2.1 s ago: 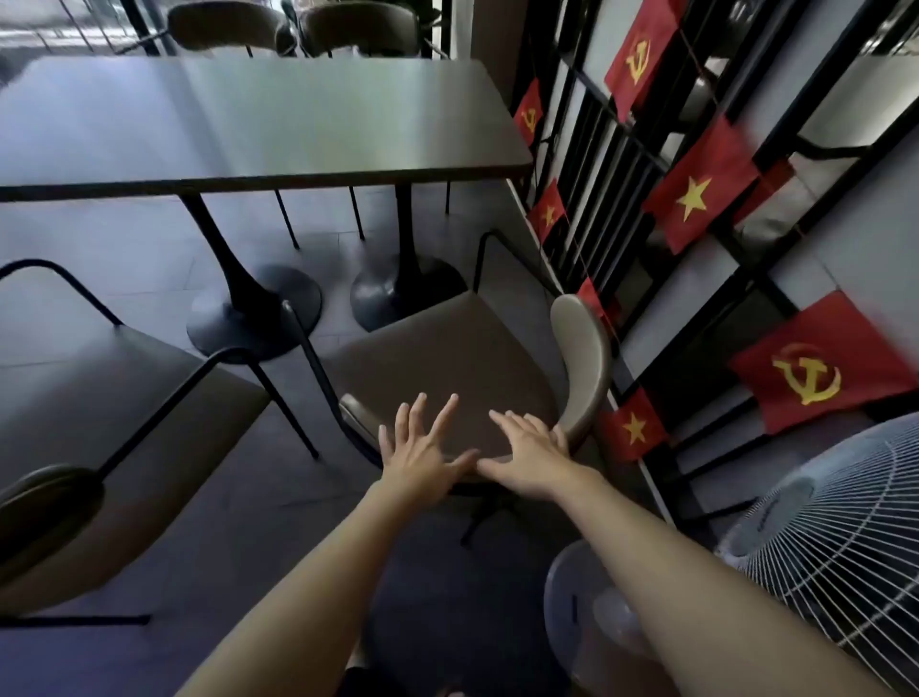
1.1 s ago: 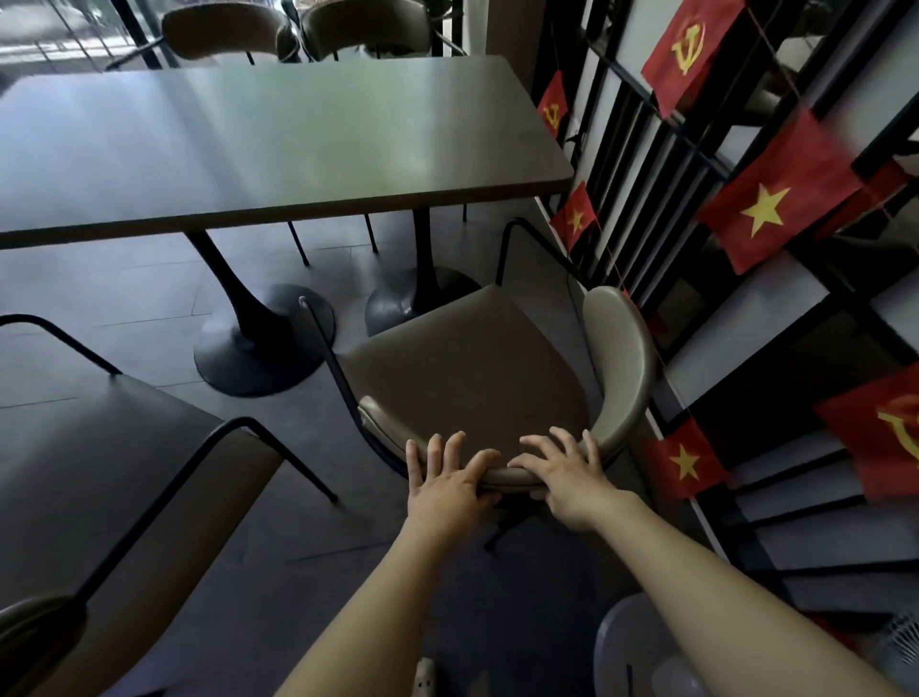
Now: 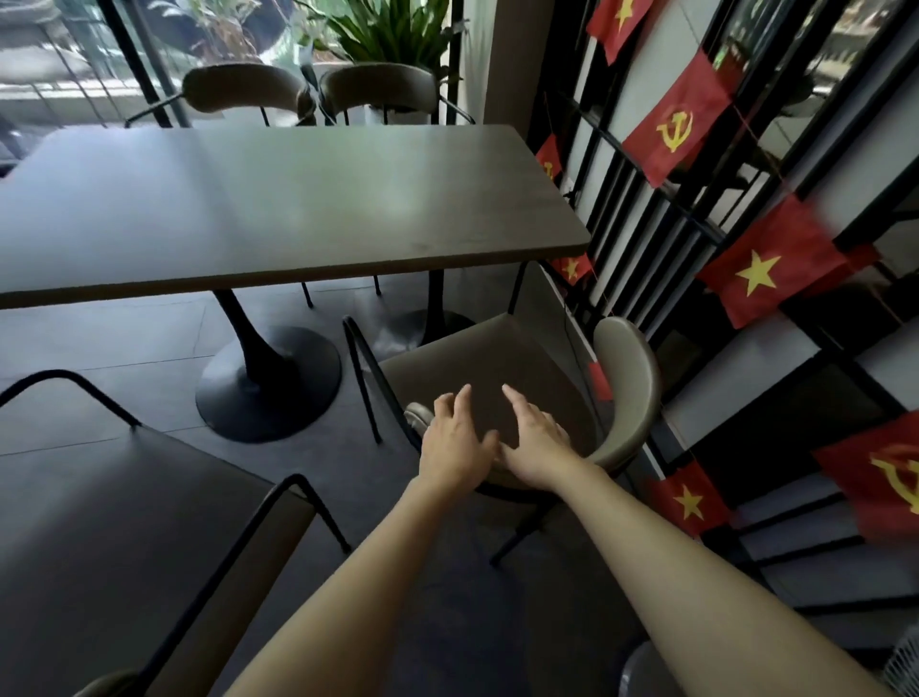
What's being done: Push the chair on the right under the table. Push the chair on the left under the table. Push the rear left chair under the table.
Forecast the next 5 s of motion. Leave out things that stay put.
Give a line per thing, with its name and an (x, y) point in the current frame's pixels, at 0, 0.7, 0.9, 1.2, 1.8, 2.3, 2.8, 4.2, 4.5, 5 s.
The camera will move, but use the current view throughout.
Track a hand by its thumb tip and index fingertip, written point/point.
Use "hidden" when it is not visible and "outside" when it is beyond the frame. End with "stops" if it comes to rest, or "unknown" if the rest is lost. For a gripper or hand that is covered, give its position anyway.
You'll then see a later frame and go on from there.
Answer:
beige armchair with black frame: (136, 546) (136, 546) (128, 550) (147, 547) (128, 534) (105, 501) outside stops
left hand: (489, 430)/(457, 376) outside outside outside outside outside outside outside outside outside
right hand: (487, 443)/(501, 383) outside/(95, 680) outside outside outside outside/(2, 618) outside outside outside (23, 12)/(49, 8)

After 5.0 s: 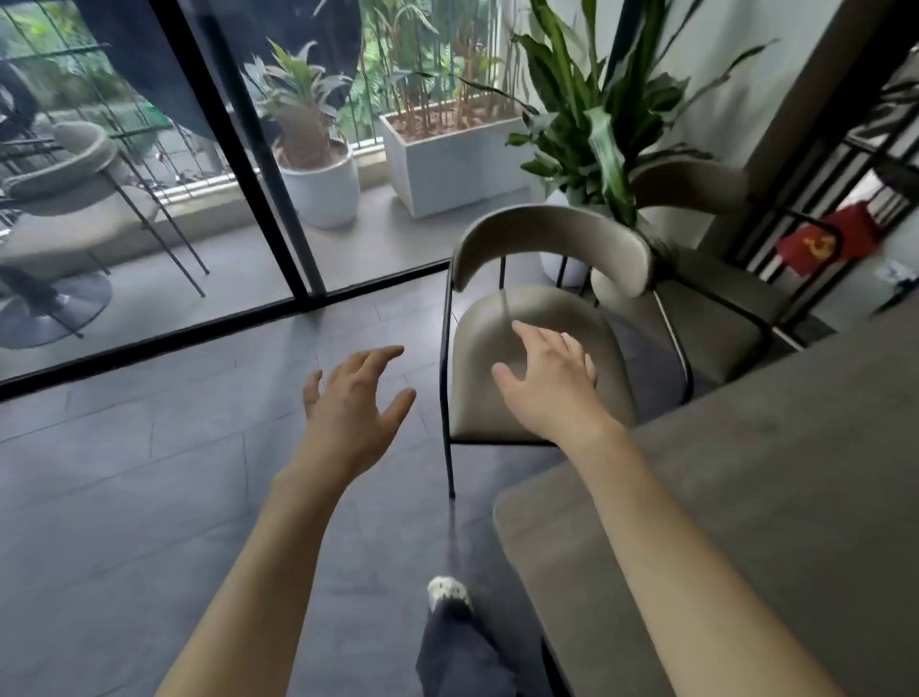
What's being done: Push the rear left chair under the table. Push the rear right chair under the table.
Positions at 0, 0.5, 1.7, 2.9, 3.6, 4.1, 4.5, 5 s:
beige armchair with black frame: (543, 338) (543, 338) (543, 338) (533, 358) (548, 425) (542, 443) (515, 462) (515, 462)
beige armchair with black frame: (696, 280) (696, 280) (696, 280) (696, 280) (696, 280) (696, 280) (696, 280) (683, 266)
left hand: (406, 372)/(397, 334) (378, 200)/(375, 182) (555, 127)/(582, 117) (524, 221)/(538, 226) (543, 252)/(560, 260) (557, 235)/(576, 247) (625, 195)/(656, 204) (640, 174)/(650, 188)
right hand: (499, 349)/(513, 310) (437, 200)/(453, 189) (575, 139)/(608, 140) (510, 228)/(528, 239) (527, 258)/(546, 273) (540, 239)/(555, 266) (624, 194)/(648, 209) (630, 181)/(651, 200)

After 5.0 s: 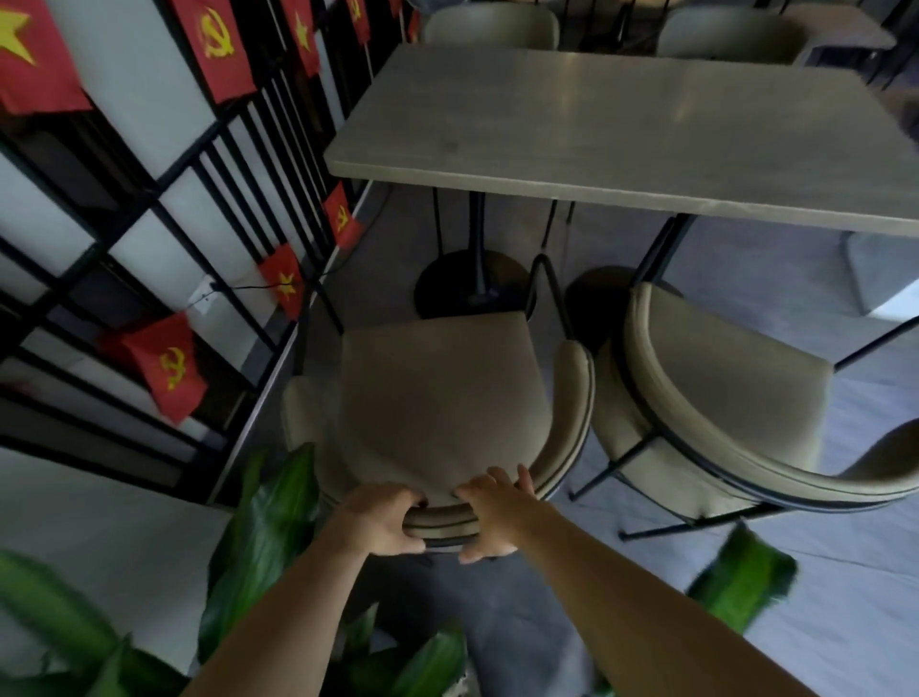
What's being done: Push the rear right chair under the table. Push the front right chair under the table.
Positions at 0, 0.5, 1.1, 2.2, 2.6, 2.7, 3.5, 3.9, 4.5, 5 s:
beige armchair with black frame: (438, 417) (437, 401) (440, 358) (441, 342) (433, 338) (428, 334) (427, 315) (426, 313) (422, 312) (409, 321)
left hand: (430, 542)/(426, 510) (418, 507)/(416, 491) (418, 426)/(414, 401) (428, 412)/(397, 397) (384, 392)/(371, 369) (376, 387)/(363, 366) (380, 355)/(371, 332) (373, 354)/(370, 332) (366, 349)/(367, 327) (554, 359)/(559, 305)
right hand: (461, 544)/(458, 481) (455, 504)/(442, 469) (450, 425)/(438, 399) (483, 388)/(493, 365) (443, 389)/(464, 368) (434, 386)/(457, 365) (436, 356)/(455, 337) (440, 353)/(453, 329) (431, 352)/(440, 326) (622, 360)/(649, 315)

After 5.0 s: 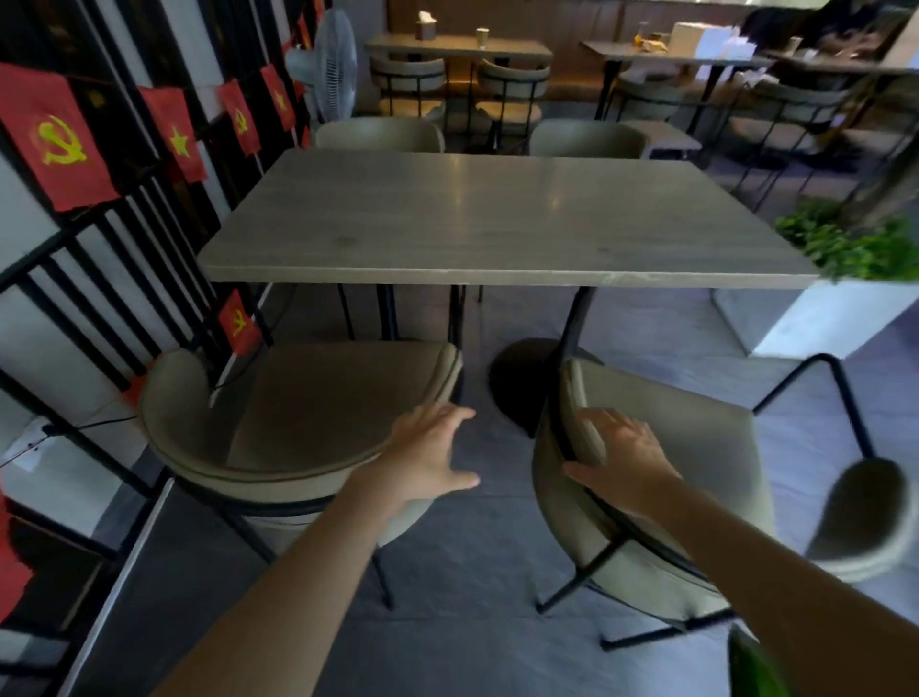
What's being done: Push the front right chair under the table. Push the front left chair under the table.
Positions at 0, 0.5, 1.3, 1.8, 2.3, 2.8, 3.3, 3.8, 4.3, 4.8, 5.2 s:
beige armchair with black frame: (689, 481) (670, 479) (636, 459) (643, 440) (645, 432) (653, 429) (694, 282) stops
left hand: (492, 475)/(486, 405) (641, 531)/(650, 468) (655, 525)/(631, 483) (690, 503)/(661, 469) (691, 493)/(660, 460) (700, 497)/(662, 457) (793, 357)/(756, 338) (836, 193)/(799, 179) (872, 130)/(838, 115) (772, 102)/(746, 89) (711, 80)/(688, 68)
right hand: (570, 462)/(587, 402) (751, 589)/(749, 538) (749, 550)/(737, 525) (778, 501)/(757, 479) (781, 489)/(760, 471) (787, 498)/(764, 466) (839, 365)/(820, 342) (891, 187)/(875, 167) outside/(912, 111) (788, 93)/(779, 80) (705, 68)/(695, 59)

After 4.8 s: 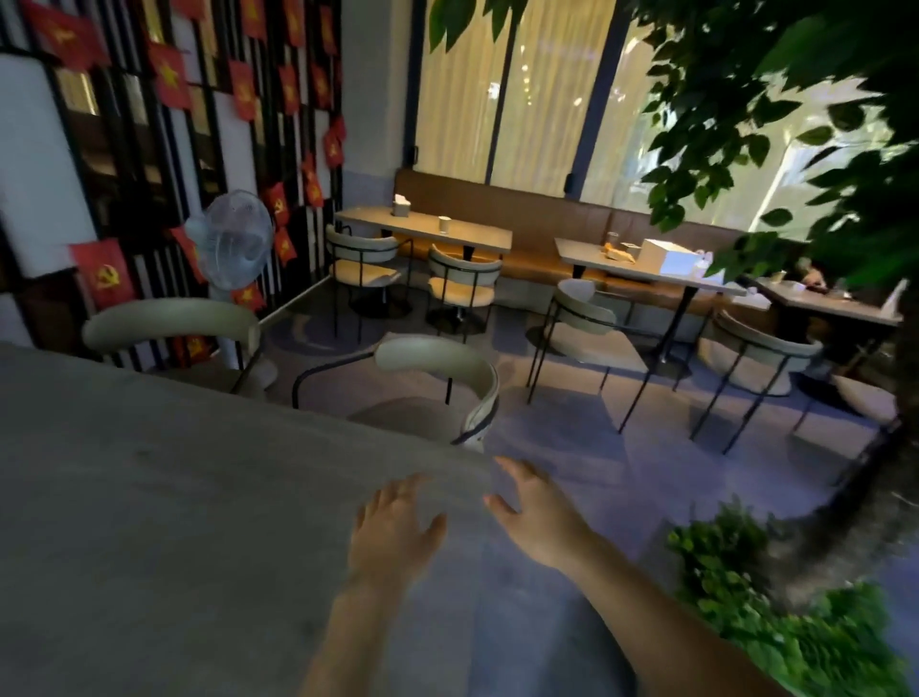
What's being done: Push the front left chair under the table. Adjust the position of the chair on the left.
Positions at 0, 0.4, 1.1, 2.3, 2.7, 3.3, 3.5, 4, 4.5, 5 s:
beige armchair with black frame: (424, 400) (424, 400) (424, 400) (424, 400) (429, 401) (418, 412) (415, 409) (392, 417) (379, 423) (383, 409)
left hand: (443, 496)/(419, 455) (460, 389)/(438, 363) (439, 315)/(415, 310) (464, 326)/(454, 329) (476, 319)/(461, 350) (466, 355)/(467, 361) (456, 351)/(462, 356) (409, 345)/(411, 354) (391, 350)/(394, 358) (384, 339)/(385, 352)
right hand: (482, 482)/(497, 443) (464, 368)/(469, 347) (441, 301)/(431, 288) (446, 312)/(428, 312) (458, 333)/(437, 339) (448, 352)/(443, 349) (436, 349)/(431, 347) (387, 349)/(386, 348) (367, 355)/(364, 359) (372, 344)/(363, 351)

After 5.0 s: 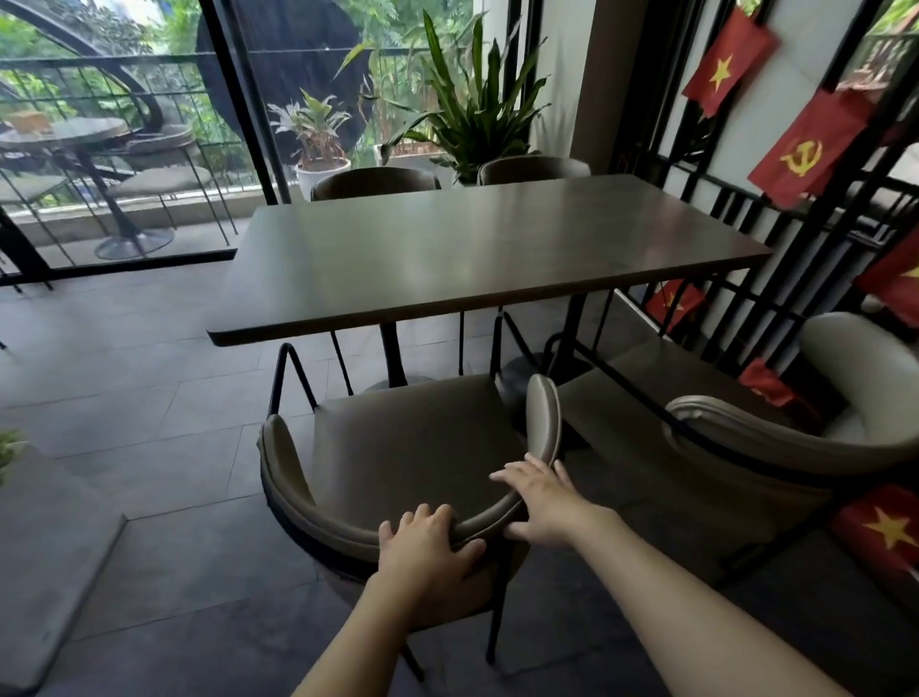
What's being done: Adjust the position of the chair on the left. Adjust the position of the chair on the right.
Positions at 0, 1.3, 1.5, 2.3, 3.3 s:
beige armchair with black frame: (740, 431) (698, 409) (680, 416) (636, 415) (651, 416)
beige armchair with black frame: (409, 460) (501, 444) stops
left hand: (485, 532)/(462, 514) outside/(866, 436) (903, 460)/(869, 445) (760, 443)/(742, 430) (768, 438)/(748, 425)
right hand: (507, 518)/(493, 463) outside/(891, 417) outside/(878, 416) (799, 451)/(792, 430) (807, 452)/(805, 433)

